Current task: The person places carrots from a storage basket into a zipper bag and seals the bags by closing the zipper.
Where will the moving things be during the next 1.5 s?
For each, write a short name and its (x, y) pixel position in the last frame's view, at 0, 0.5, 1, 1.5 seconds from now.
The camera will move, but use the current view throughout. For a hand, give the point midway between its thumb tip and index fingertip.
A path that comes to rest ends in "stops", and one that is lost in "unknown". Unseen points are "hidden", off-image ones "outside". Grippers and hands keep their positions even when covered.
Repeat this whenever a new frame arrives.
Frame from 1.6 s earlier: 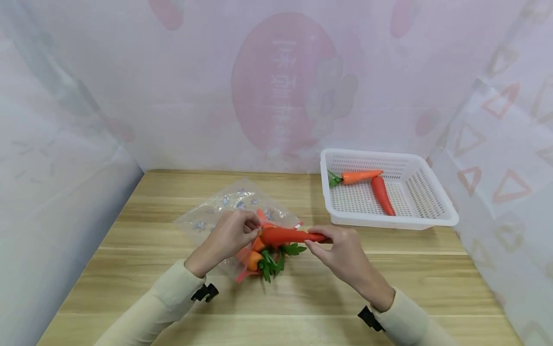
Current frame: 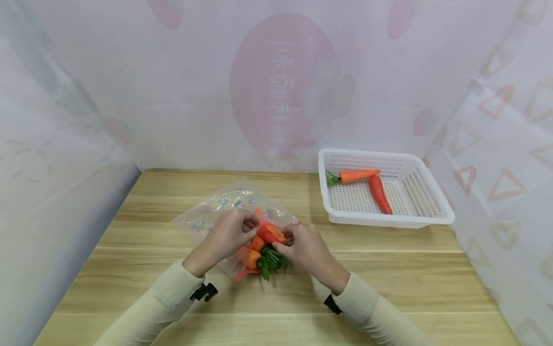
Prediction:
right hand: (269, 239) (295, 228) (318, 215) (348, 200)

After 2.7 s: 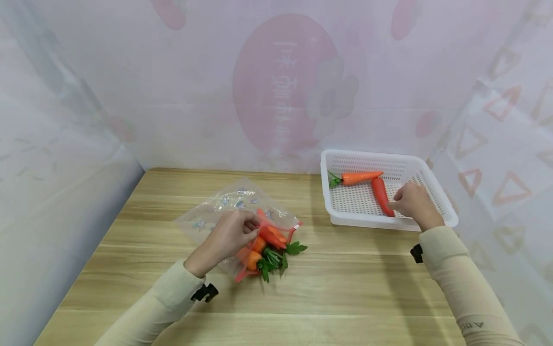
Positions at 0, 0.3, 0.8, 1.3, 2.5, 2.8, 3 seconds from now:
red chili pepper: (381, 196) (381, 196) (381, 195) (382, 196) (386, 186) stops
right hand: (383, 205) (386, 212) (387, 215) (386, 215) (391, 191) (389, 186) (388, 183)

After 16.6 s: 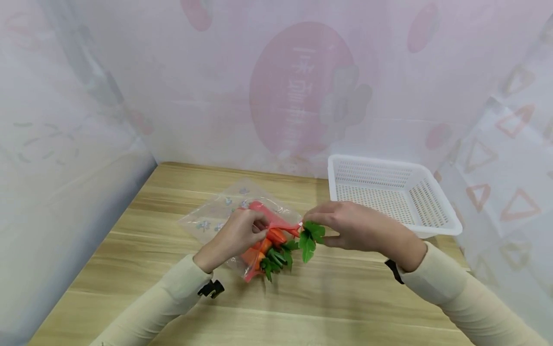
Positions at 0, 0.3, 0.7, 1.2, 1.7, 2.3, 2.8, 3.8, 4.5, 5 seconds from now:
orange carrot with green leaves: (302, 230) (294, 243) (287, 248) (284, 240) (285, 234) (286, 230) (280, 229) stops
right hand: (305, 232) (296, 247) (289, 252) (285, 247) (288, 240) (286, 235) (276, 235) (290, 229) (292, 218) (291, 218)

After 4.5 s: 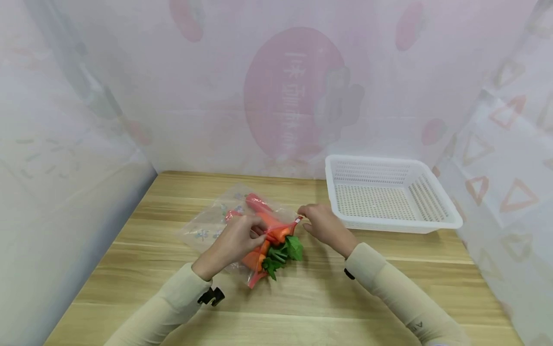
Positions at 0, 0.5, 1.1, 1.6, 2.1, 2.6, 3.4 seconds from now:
clear zipper bag: (240, 227) (241, 228) (239, 228) (240, 230) (239, 230) (241, 228) (264, 215)
red chili pepper: (234, 216) (234, 216) (234, 216) (234, 216) (234, 216) (249, 224) hidden
orange carrot with green leaves: (278, 231) (278, 231) (278, 231) (278, 231) (278, 231) (277, 230) (281, 210)
left hand: (261, 236) (261, 238) (247, 260) (241, 283) (245, 282) (239, 274) (221, 229)
right hand: (293, 220) (292, 220) (293, 220) (294, 221) (294, 221) (294, 222) (307, 207)

